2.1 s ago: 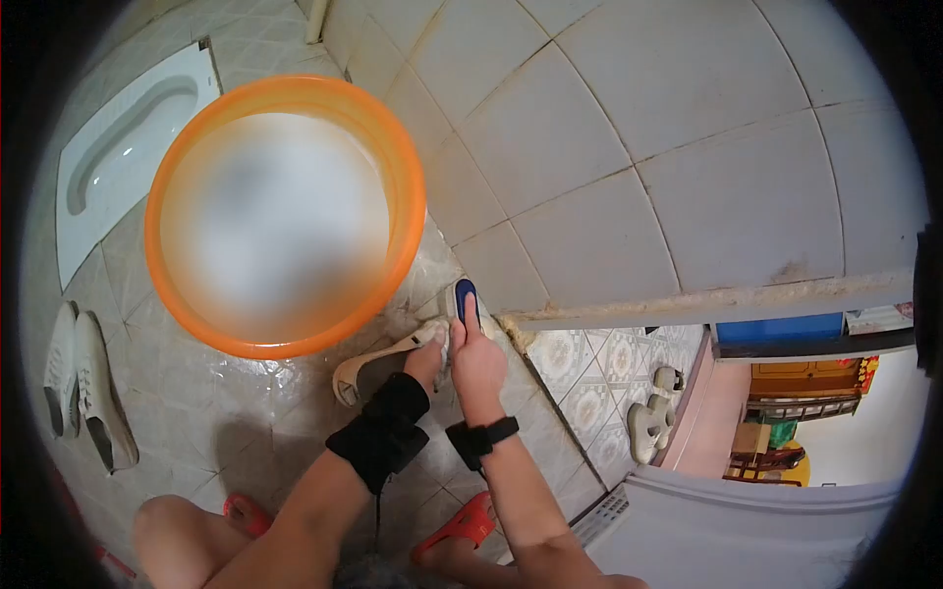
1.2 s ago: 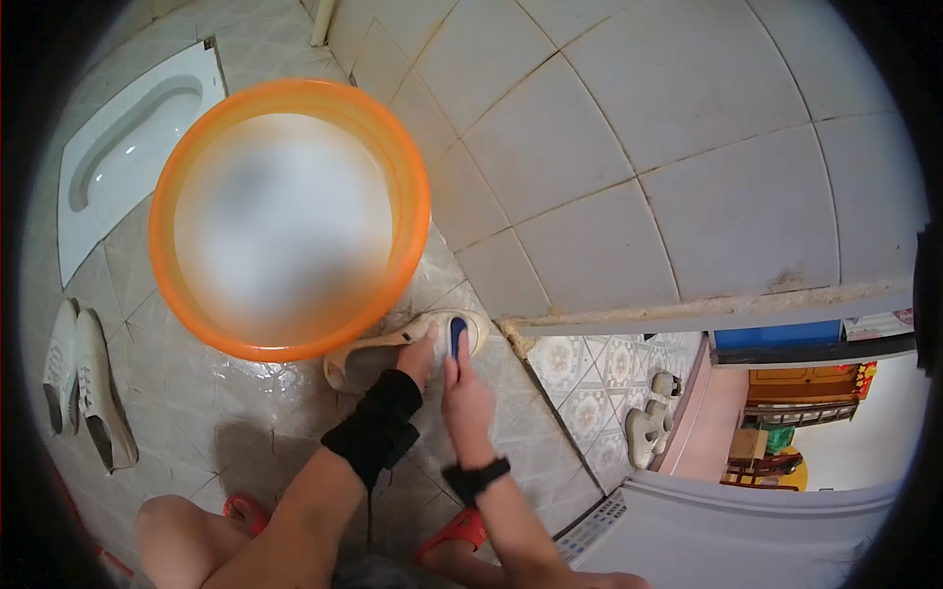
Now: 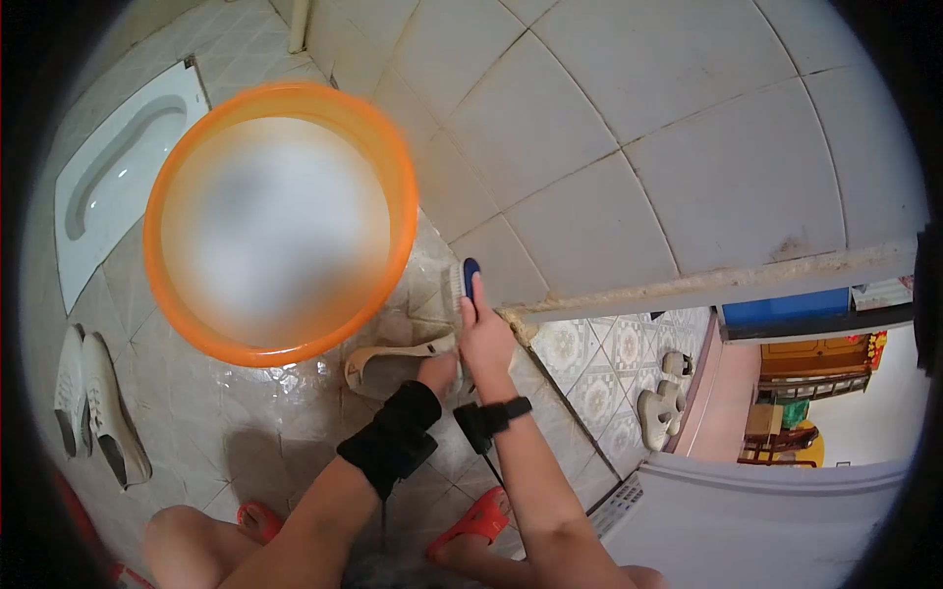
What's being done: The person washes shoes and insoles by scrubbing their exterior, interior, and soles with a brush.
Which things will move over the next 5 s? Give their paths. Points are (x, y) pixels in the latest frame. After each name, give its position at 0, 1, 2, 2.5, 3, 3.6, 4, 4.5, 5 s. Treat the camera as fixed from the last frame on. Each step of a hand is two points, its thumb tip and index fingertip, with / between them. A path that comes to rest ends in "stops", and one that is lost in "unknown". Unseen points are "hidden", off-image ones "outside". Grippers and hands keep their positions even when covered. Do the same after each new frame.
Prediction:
blue scrub brush: (471, 290) (486, 340) (508, 340) (476, 357) (428, 345) (469, 345) (441, 335) (494, 343) (491, 355)
left hand: (462, 341)/(456, 344) (461, 356)/(456, 343) (454, 366)/(443, 354) (446, 376)/(437, 359) (448, 386)/(444, 365) (438, 381)/(436, 365) stops
right hand: (465, 302)/(479, 279) (489, 349)/(502, 327) (512, 350)/(515, 329) (484, 339)/(492, 364) (443, 335)/(454, 349) (473, 334)/(482, 346) (442, 317)/(455, 340) (496, 323)/(508, 345) (494, 341)/(504, 359)

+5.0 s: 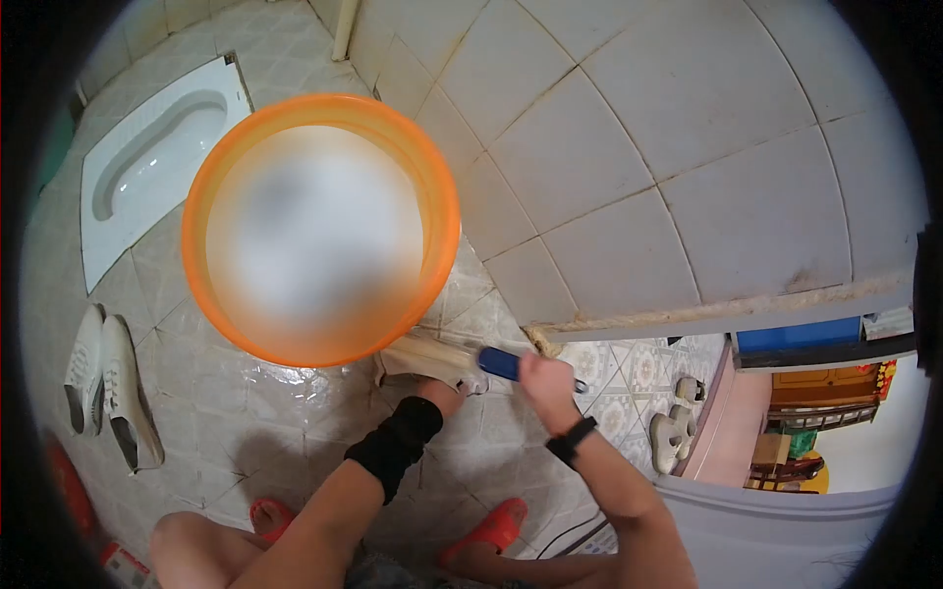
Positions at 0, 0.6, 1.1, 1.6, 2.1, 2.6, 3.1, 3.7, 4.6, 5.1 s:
white sneaker: (442, 361) (443, 358) (431, 356) (435, 346) (453, 347) (450, 337) (448, 339) (445, 344) (451, 349) (451, 351)
blue scrub brush: (520, 370) (514, 369) (490, 361) (496, 358) (533, 376) (501, 349) (508, 332) (510, 339) (535, 365) (537, 378)
left hand: (467, 386)/(459, 374) (468, 382)/(455, 364) (469, 382)/(460, 363) (474, 374)/(460, 349) (475, 372)/(462, 352) (475, 346)/(471, 339) (469, 348)/(462, 347) (459, 344)/(455, 333) (472, 351)/(462, 336) (478, 350)/(465, 336)
right hand: (525, 357)/(532, 374) (516, 358)/(523, 369) (496, 346)/(504, 363) (501, 343)/(508, 364) (540, 361)/(538, 379) (497, 365)/(509, 337) (506, 351)/(514, 323) (505, 353)/(514, 325) (531, 381)/(528, 351) (534, 395)/(531, 366)

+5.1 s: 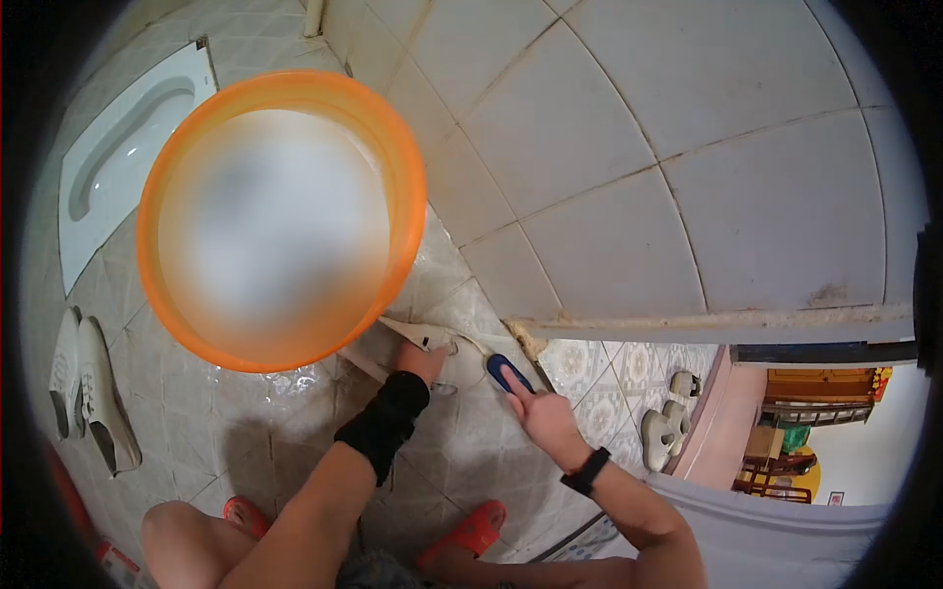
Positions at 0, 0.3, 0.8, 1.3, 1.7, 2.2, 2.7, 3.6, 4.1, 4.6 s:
blue scrub brush: (514, 381) (479, 357) (506, 381) (490, 380) (479, 378) (464, 347) (465, 338) (466, 355) (456, 387) (484, 328)
left hand: (450, 347)/(437, 331) (450, 348)/(440, 332) (450, 353)/(439, 337) (449, 354)/(442, 338) (450, 354)/(443, 340) (445, 349)/(440, 338) (447, 345)/(444, 335) (449, 347)/(444, 334) (450, 354)/(446, 345) (456, 389)/(432, 368)
right hand: (511, 400)/(508, 368) (478, 376)/(474, 342) (496, 395)/(493, 361) (485, 394)/(483, 361) (472, 396)/(473, 362) (459, 353)/(473, 325) (450, 350)/(469, 321) (454, 362)/(470, 330) (445, 395)/(462, 366) (480, 329)/(495, 306)

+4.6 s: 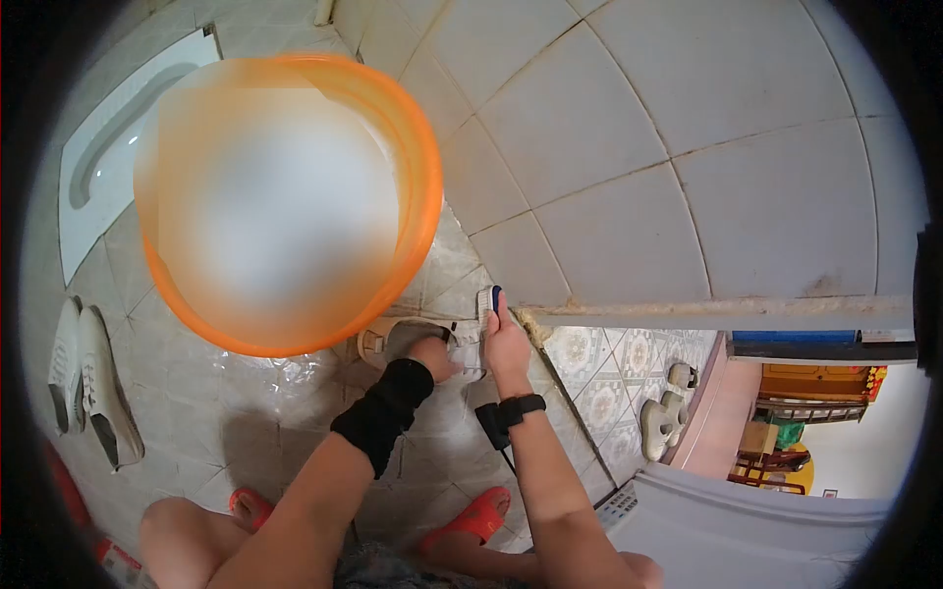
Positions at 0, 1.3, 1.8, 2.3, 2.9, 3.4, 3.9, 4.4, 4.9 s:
white sneaker: (436, 342) (443, 326) (437, 324) (431, 310) (432, 314) (424, 319) stops
blue scrub brush: (494, 314) (488, 352) (492, 358) (487, 312) (487, 343) (497, 285) (495, 335) (478, 276) (508, 309)
left hand: (466, 374)/(441, 354) (458, 333)/(451, 348) (457, 327)/(445, 322) (450, 333)/(437, 327) (444, 330)/(430, 311) (443, 344)/(422, 338) (446, 333)/(425, 315) (443, 342)/(424, 326) (446, 344)/(423, 325)
right hand: (491, 315)/(504, 293) (480, 350)/(503, 337) (496, 353)/(512, 338) (475, 326)/(495, 300) (479, 337)/(501, 314) (482, 304)/(505, 277) (484, 344)/(496, 316) (471, 290)/(475, 255) (512, 290)/(491, 296)

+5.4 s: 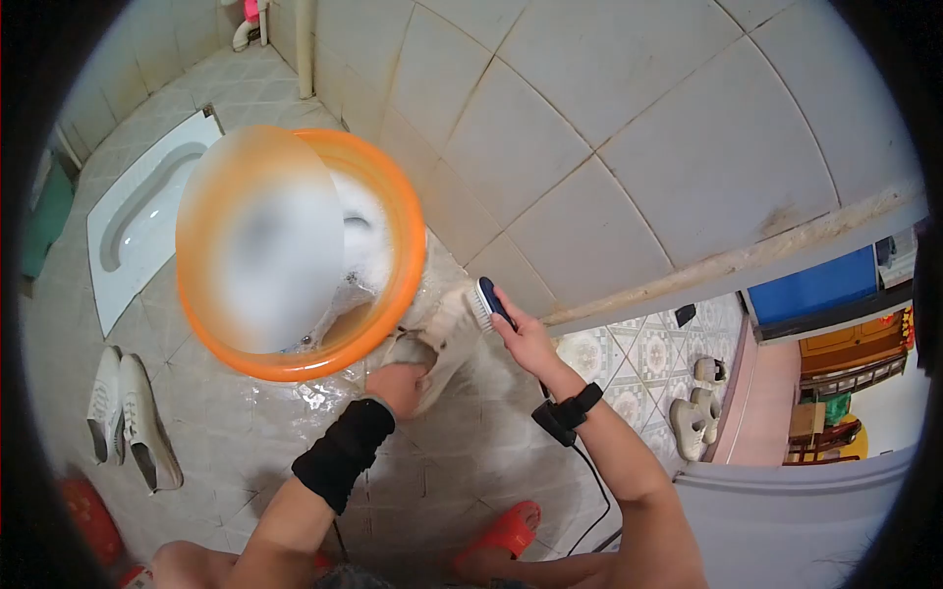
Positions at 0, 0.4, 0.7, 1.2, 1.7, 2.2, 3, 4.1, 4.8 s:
white sneaker: (436, 346) (431, 340) (445, 334) (456, 306) (441, 306) (440, 303) (425, 292) (430, 295) (432, 298)
blue scrub brush: (498, 311) (461, 321) (497, 307) (511, 309) (474, 329) (472, 295) (451, 286) (472, 315) (447, 253)
left hand: (423, 382)/(417, 378) (423, 371)/(423, 365) (441, 333)/(451, 333) (448, 291)/(469, 290) (415, 260)/(439, 263) (404, 264)/(442, 258) (396, 273)/(421, 259) (402, 287)/(428, 273) (411, 286)/(438, 274)
right hand: (495, 317)/(500, 289) (461, 340)/(461, 303) (497, 321)/(502, 281) (502, 338)/(517, 289) (460, 347)/(474, 303) (467, 321)/(483, 259) (450, 315)/(452, 259) (475, 341)/(471, 298) (448, 282)/(444, 229)

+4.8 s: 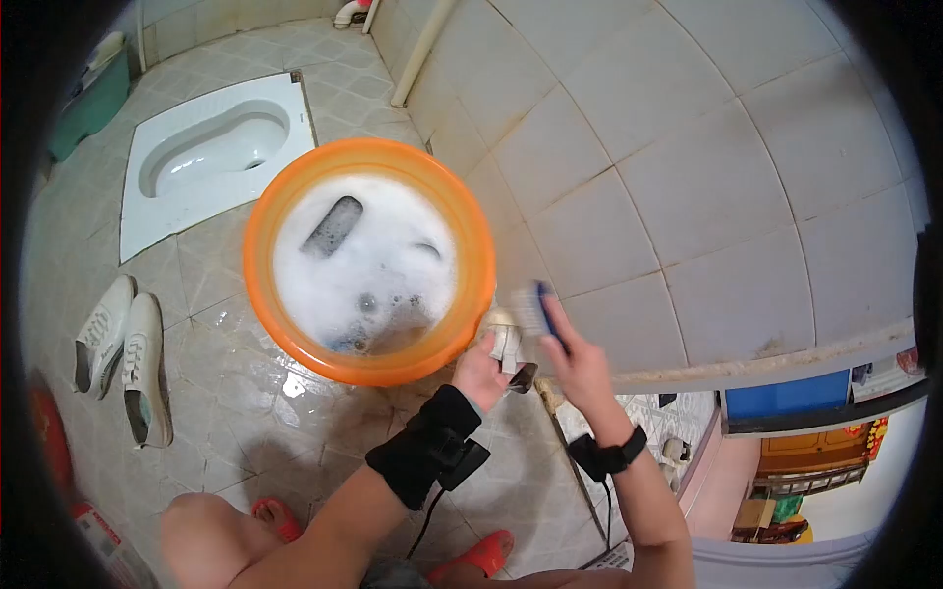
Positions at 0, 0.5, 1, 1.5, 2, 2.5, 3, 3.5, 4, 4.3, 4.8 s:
white sneaker: (502, 345) (507, 335) (500, 344) (519, 368) (520, 397) (503, 420) (486, 421) (514, 434) (519, 435) (530, 432) (541, 444)
blue scrub brush: (547, 320) (392, 323) (543, 366) (543, 399) (539, 417) (547, 438) (563, 425) (569, 427) (562, 433) (571, 431) (580, 444)
left hand: (489, 330)/(512, 326) (458, 344)/(484, 339) (491, 336)/(506, 331) (510, 372)/(522, 367) (509, 389)/(514, 386) (485, 401)/(491, 394) (465, 398)/(472, 395) (507, 421)/(508, 411) (519, 420)/(519, 415) (529, 422)/(524, 415) (546, 439)/(545, 432)
right hand: (542, 341)/(549, 300) (392, 325)/(395, 321) (546, 385)/(550, 350) (545, 395)/(549, 394) (545, 410)/(537, 415) (544, 432)/(538, 441) (575, 416)/(557, 426) (579, 418)/(566, 424) (578, 421)/(559, 424) (579, 425)/(568, 433) (592, 433)/(581, 441)

